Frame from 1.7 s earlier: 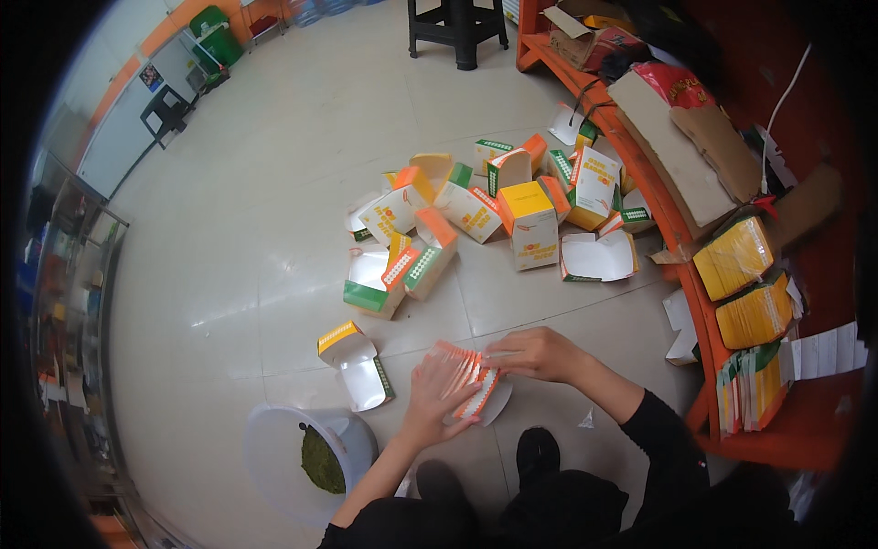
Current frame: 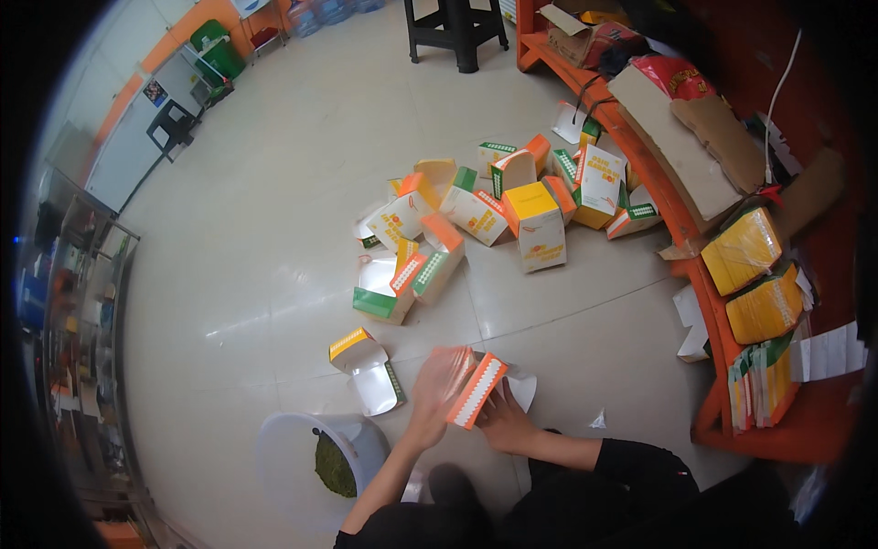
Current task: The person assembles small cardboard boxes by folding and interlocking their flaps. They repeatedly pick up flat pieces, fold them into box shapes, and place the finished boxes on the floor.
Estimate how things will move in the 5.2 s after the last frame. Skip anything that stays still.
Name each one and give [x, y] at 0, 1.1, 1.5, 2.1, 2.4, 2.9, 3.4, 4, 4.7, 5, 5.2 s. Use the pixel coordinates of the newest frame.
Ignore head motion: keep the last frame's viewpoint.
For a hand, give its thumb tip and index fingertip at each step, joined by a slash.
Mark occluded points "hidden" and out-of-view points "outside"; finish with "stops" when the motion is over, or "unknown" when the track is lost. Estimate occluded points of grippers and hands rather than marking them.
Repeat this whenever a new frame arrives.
stack of nested cardboard boxes: [456, 377] [486, 381] [488, 382] [482, 381] [486, 381] [476, 376] [446, 358] [490, 382] stops
printed cardboard clamshell box: [490, 391] [505, 388] [507, 394] hidden hidden hidden hidden hidden hidden hidden hidden
printed cardboard clamshell box: [691, 324] [691, 324] [691, 324] [691, 324] [692, 319] [605, 350] [475, 393] [505, 397] [507, 401] hidden hidden
left hand: [466, 400]/[451, 353] [502, 432]/[476, 364] [500, 433]/[487, 373] [466, 389]/[473, 370] [466, 393]/[478, 372] [446, 380]/[455, 354] [459, 372]/[454, 343] [488, 413]/[484, 369] [493, 423]/[492, 374] [468, 390]/[479, 367] [466, 392]/[479, 370]
right hand: [475, 424]/[461, 408] [551, 390]/[543, 375] [531, 368]/[517, 365] [551, 344]/[555, 326] [674, 350]/[678, 340] [586, 396]/[581, 392] [497, 418]/[472, 407] [498, 420]/[485, 409] [533, 381]/[526, 379] [508, 370]/[513, 355] [585, 329]/[597, 314]

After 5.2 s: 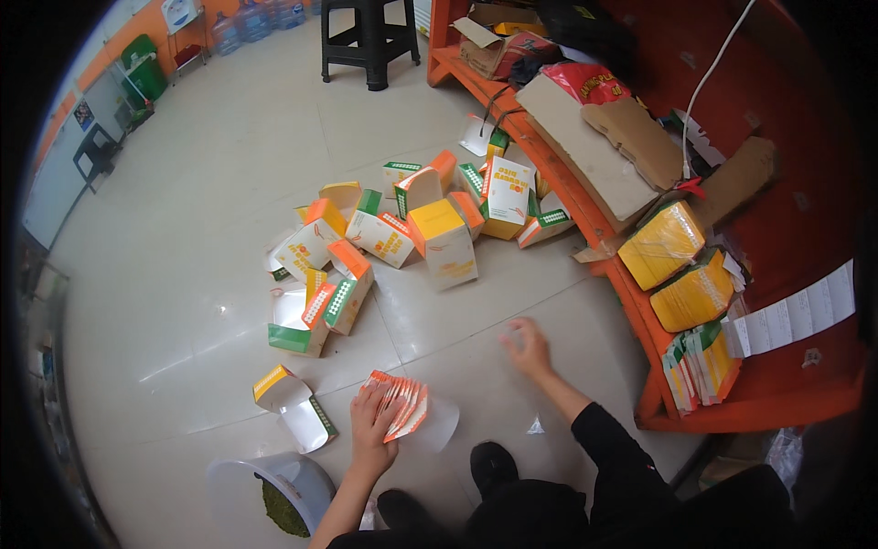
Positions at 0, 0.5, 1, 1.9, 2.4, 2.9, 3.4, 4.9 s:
stack of nested cardboard boxes: [412, 409] [411, 408] [411, 407] [399, 408] [383, 410] [394, 418] [375, 397] [323, 380]
printed cardboard clamshell box: hidden hidden hidden [475, 359] [472, 377] [429, 399] [440, 393] [455, 388]
printed cardboard clamshell box: hidden hidden [566, 291] [478, 420] stops
left hand: [394, 424]/[403, 402] [404, 438]/[404, 415] [403, 437]/[405, 414] [372, 410]/[373, 383] [369, 404]/[363, 375] [380, 406]/[371, 380] [384, 406]/[369, 382] [386, 402]/[383, 389]
right hand: [507, 344]/[517, 328] [615, 311]/[625, 311] [558, 354]/[567, 342] [451, 346]/[466, 334] [502, 348]/[493, 328] [429, 436]/[453, 392] [433, 443]/[433, 378] [406, 392]/[402, 381]

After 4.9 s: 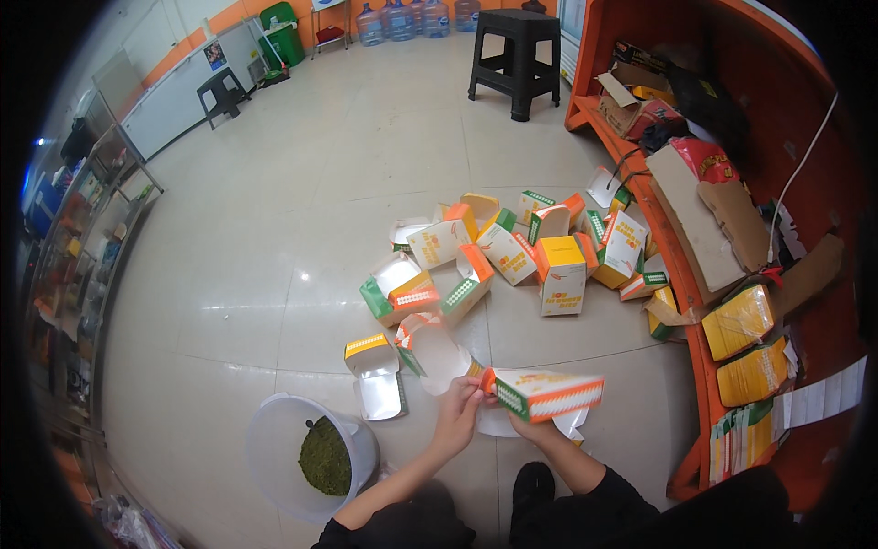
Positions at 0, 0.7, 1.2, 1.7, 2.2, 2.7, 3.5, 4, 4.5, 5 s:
printed cardboard clamshell box: [539, 398] [537, 386] [536, 384] [544, 388] [546, 394] [553, 414] [508, 391] [506, 382] [504, 410] [489, 439]
left hand: [480, 391]/[480, 379] [477, 387]/[484, 384] [487, 396]/[484, 386] [482, 394]/[487, 386] [484, 394]/[488, 388] [505, 410]/[492, 396] [470, 392]/[459, 386] [485, 411]/[467, 363] [454, 379]/[480, 371] [460, 391]/[468, 394]
right hand: [493, 391]/[491, 381] [494, 387]/[491, 383] [507, 380]/[506, 372] [500, 392]/[502, 380] [498, 396]/[498, 380] [517, 408]/[515, 392] [487, 420]/[498, 401] [482, 429]/[520, 377] [563, 379]/[544, 362] [511, 380]/[509, 380]

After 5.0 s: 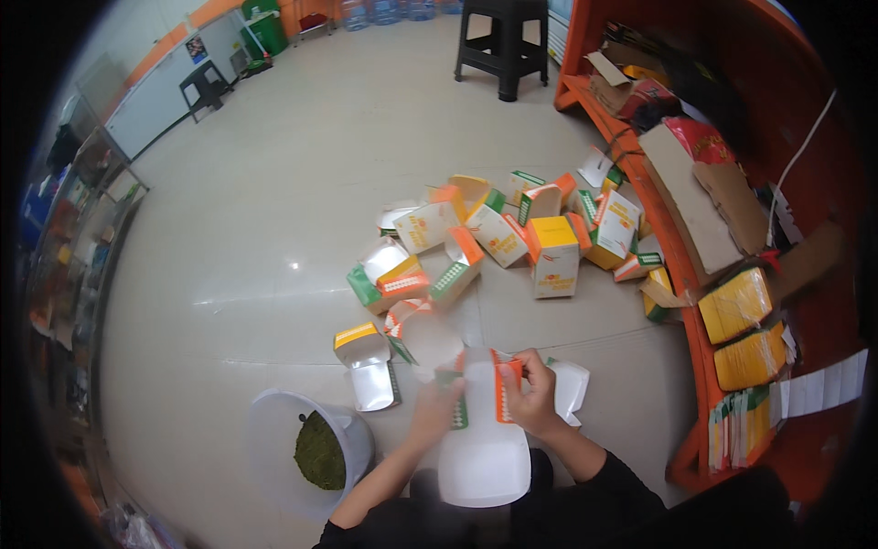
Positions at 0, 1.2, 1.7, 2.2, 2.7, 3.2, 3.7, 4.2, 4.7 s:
printed cardboard clamshell box: [484, 428] [432, 362] [476, 341] [457, 343] [506, 352] [498, 324] [475, 399] [463, 421] [459, 427]
printed cardboard clamshell box: [568, 391] [487, 419] [479, 429] [544, 410] [488, 423] [474, 410] [467, 444] [455, 441] [462, 440]
left hand: [452, 380]/[461, 382] [398, 350]/[401, 332] [440, 385]/[459, 354] [421, 380]/[440, 340] [449, 398]/[476, 355] [432, 375]/[461, 371] [416, 376]/[460, 363] [409, 363]/[439, 362] [436, 366]/[445, 371]
right hand: [505, 367]/[503, 367] [469, 449]/[453, 425] [461, 424]/[462, 392] [492, 402]/[479, 372] [460, 418]/[458, 406] [546, 359]/[537, 315] [513, 354]/[492, 359] [501, 364]/[480, 357] [481, 399]/[473, 366]

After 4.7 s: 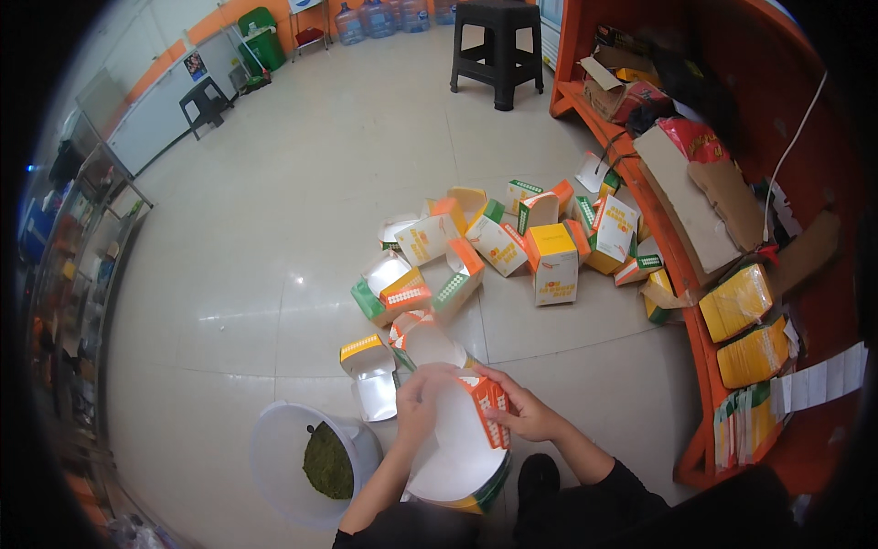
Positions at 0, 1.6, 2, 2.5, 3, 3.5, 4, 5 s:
printed cardboard clamshell box: [464, 434] [497, 435] [494, 440] [513, 414] [538, 366] [539, 383] [541, 383] [543, 365]
printed cardboard clamshell box: [460, 443] [500, 444] [497, 448] [513, 421] [539, 373] [540, 388] [542, 388] hidden
printed cardboard clamshell box: [554, 264] [554, 264] [554, 264] [554, 262] [602, 370] [588, 386] [613, 383] [559, 377]
left hand: [439, 375]/[448, 380] [470, 401]/[474, 395] [474, 410]/[477, 387] [508, 394]/[522, 366] [518, 348]/[534, 326] [515, 373]/[519, 350] [515, 377]/[519, 355] [560, 401]/[548, 358]
right hand: [484, 406]/[476, 374] [488, 390]/[498, 368] [492, 401]/[500, 384] [538, 260]/[580, 235] [596, 404]/[651, 367] [571, 427]/[619, 390] [571, 426]/[598, 385] [543, 404]/[574, 363]

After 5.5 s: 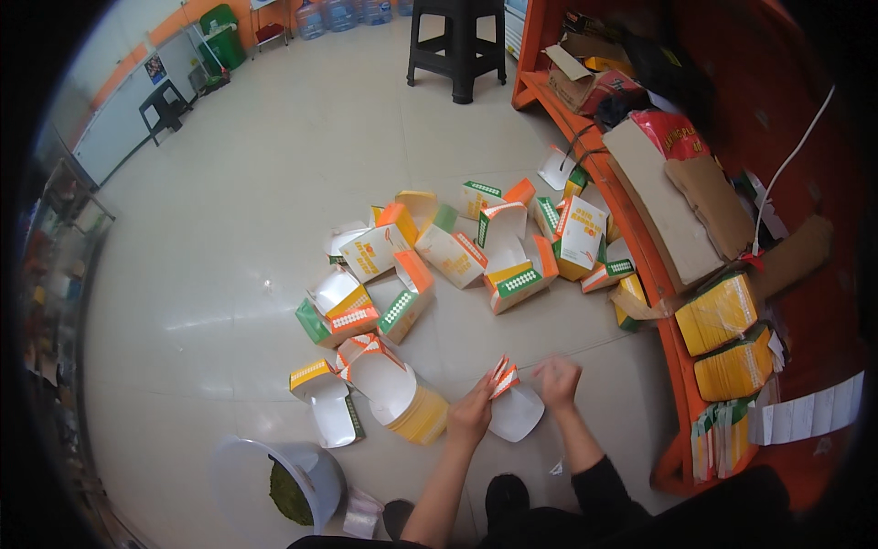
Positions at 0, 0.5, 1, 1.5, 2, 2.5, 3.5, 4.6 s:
printed cardboard clamshell box: [513, 401] [503, 397] [499, 397] [481, 374] [482, 373] [482, 371] [503, 383] [516, 408]
printed cardboard clamshell box: [508, 244] [512, 263] [646, 347] [506, 393] [497, 403] [493, 410] [511, 414] [522, 417]
printed cardboard clamshell box: [521, 283] [517, 312] [545, 351] stops
left hand: [488, 392]/[493, 377] [475, 397]/[476, 378] [469, 385]/[467, 368] [469, 386]/[466, 370] [472, 385]/[474, 364] [473, 386]/[475, 370] [500, 439]/[484, 379] [509, 412]/[491, 382]
right hand: [540, 364]/[534, 360] [520, 307]/[519, 297] [603, 336]/[597, 327] [516, 444]/[495, 438] [497, 448]/[480, 441] [492, 449]/[477, 444] [533, 444]/[526, 433] [524, 393]/[524, 388]

